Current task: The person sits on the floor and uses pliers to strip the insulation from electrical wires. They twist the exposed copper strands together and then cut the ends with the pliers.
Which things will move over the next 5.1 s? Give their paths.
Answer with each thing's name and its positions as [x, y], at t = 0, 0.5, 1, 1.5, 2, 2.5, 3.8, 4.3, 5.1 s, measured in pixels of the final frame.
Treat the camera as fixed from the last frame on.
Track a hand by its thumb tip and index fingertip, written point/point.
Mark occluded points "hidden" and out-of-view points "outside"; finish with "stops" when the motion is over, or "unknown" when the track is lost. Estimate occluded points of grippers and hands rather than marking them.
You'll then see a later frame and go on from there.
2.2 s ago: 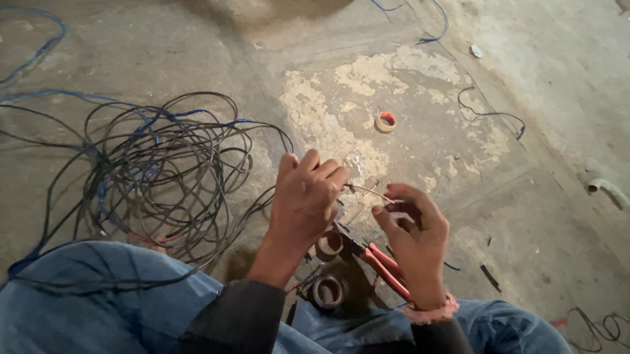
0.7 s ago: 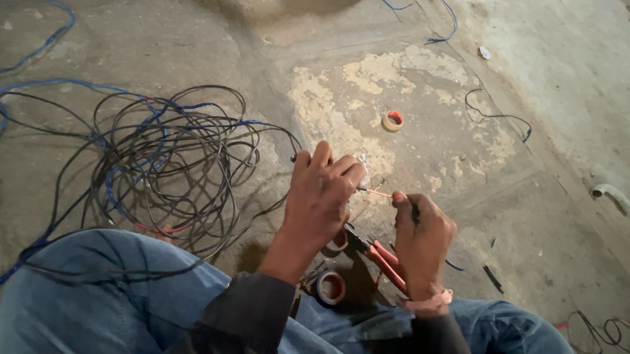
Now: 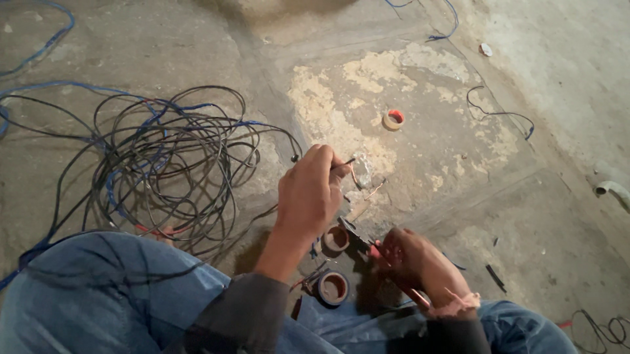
red-handled pliers: [379, 256] [381, 238] [374, 216] [379, 211] [376, 217] [371, 221] [400, 208] [437, 216] [375, 209]
black electrical wire: [341, 165] [339, 168] [356, 179] [360, 185] [362, 179] [360, 181] [347, 170] [343, 163] [354, 177]
left hand: [345, 166]/[336, 168] [332, 171]/[339, 164] [353, 184]/[352, 181] [365, 189]/[360, 185] [369, 184]/[360, 177] [365, 185]/[358, 179] [350, 173]/[362, 165] [339, 173]/[351, 163] [356, 182]/[356, 176]
right hand: [379, 265]/[384, 245] [380, 256]/[374, 242] [365, 231]/[362, 215] [371, 222]/[373, 224] [358, 239]/[351, 230] [359, 230]/[351, 227] [395, 219]/[373, 200] [407, 232]/[404, 211] [371, 237]/[367, 202]

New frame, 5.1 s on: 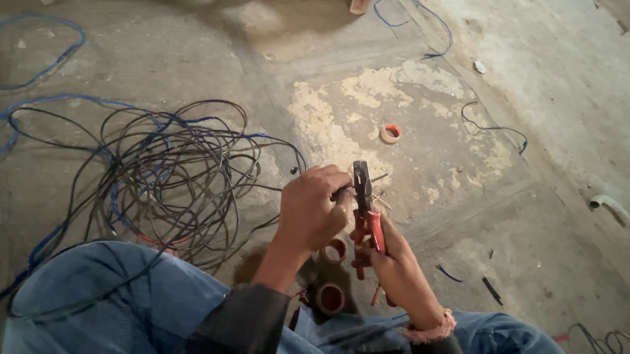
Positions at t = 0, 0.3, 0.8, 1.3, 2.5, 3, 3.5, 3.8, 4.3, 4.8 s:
red-handled pliers: [367, 218] [366, 216] [366, 215] [368, 211] [371, 214] [367, 216] [367, 217] [366, 213] [361, 224] [393, 215]
black electrical wire: [346, 187] [346, 186] [347, 185] [348, 185] [353, 184] [349, 185] [350, 183] [346, 183] [349, 188] [345, 217]
left hand: [348, 192]/[349, 186] [348, 193]/[344, 191] [347, 197]/[346, 192] [340, 201]/[346, 189] [352, 190]/[350, 189] [350, 194]/[346, 186] [349, 190]/[344, 186] [350, 187]/[349, 193] [342, 198]/[344, 186] [345, 252]/[343, 261]
right hand: [365, 246]/[361, 212] [361, 249]/[354, 220] [365, 249]/[355, 230] [366, 253]/[377, 211] [363, 257]/[365, 204] [369, 260]/[353, 223] [365, 254]/[352, 221] [356, 253]/[360, 205] [372, 262]/[350, 223] [382, 253]/[376, 219]

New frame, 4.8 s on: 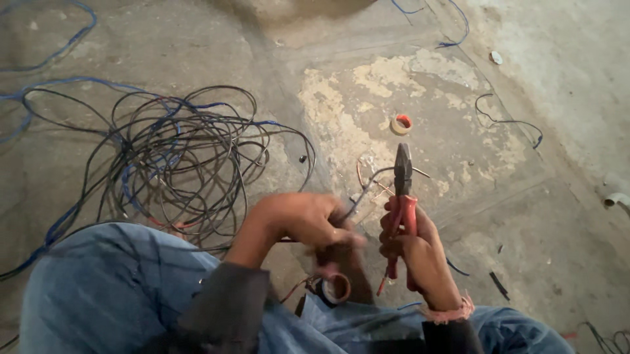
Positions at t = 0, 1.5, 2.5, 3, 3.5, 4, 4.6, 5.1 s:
red-handled pliers: [403, 205] [401, 202] [442, 242] [426, 230] [433, 235] [399, 224] [421, 221] [441, 247]
black electrical wire: [354, 205] [389, 182] [382, 194] [376, 187] [366, 202] [368, 197] [376, 199] [378, 155]
left hand: [354, 239]/[350, 248] [389, 194]/[429, 219] [431, 223]/[395, 206] [402, 194]/[379, 195] [376, 139]/[378, 184] [351, 146]/[360, 170] [346, 142]/[363, 171] [382, 149]/[386, 172]
right hand: [390, 242]/[385, 208] [384, 239]/[377, 224] [421, 273]/[406, 224] [405, 236]/[409, 222] [427, 232]/[402, 220] [393, 209]/[402, 227] [413, 200]/[415, 213] [428, 230]/[425, 231]

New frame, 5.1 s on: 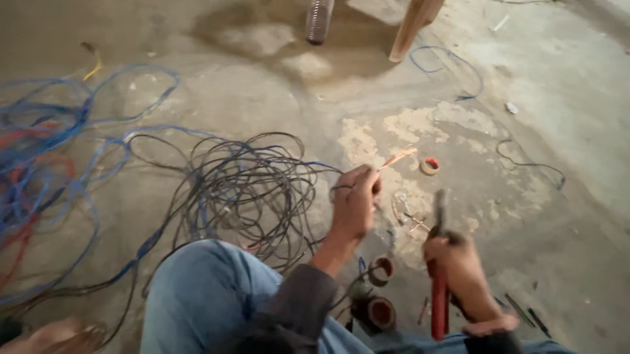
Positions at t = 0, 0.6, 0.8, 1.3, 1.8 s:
red-handled pliers: [439, 258] [411, 258] [416, 265] stops
black electrical wire: [372, 175] [373, 191] [374, 210] [381, 219] [407, 215]
left hand: [376, 169]/[380, 190] [378, 190]/[378, 191] [384, 209]/[388, 208] [383, 217]/[382, 215] [394, 216]/[405, 234]
right hand: [428, 243]/[426, 245] [401, 267]/[406, 251] [405, 226]/[400, 218] [399, 211]/[396, 211] [429, 206]/[423, 207]

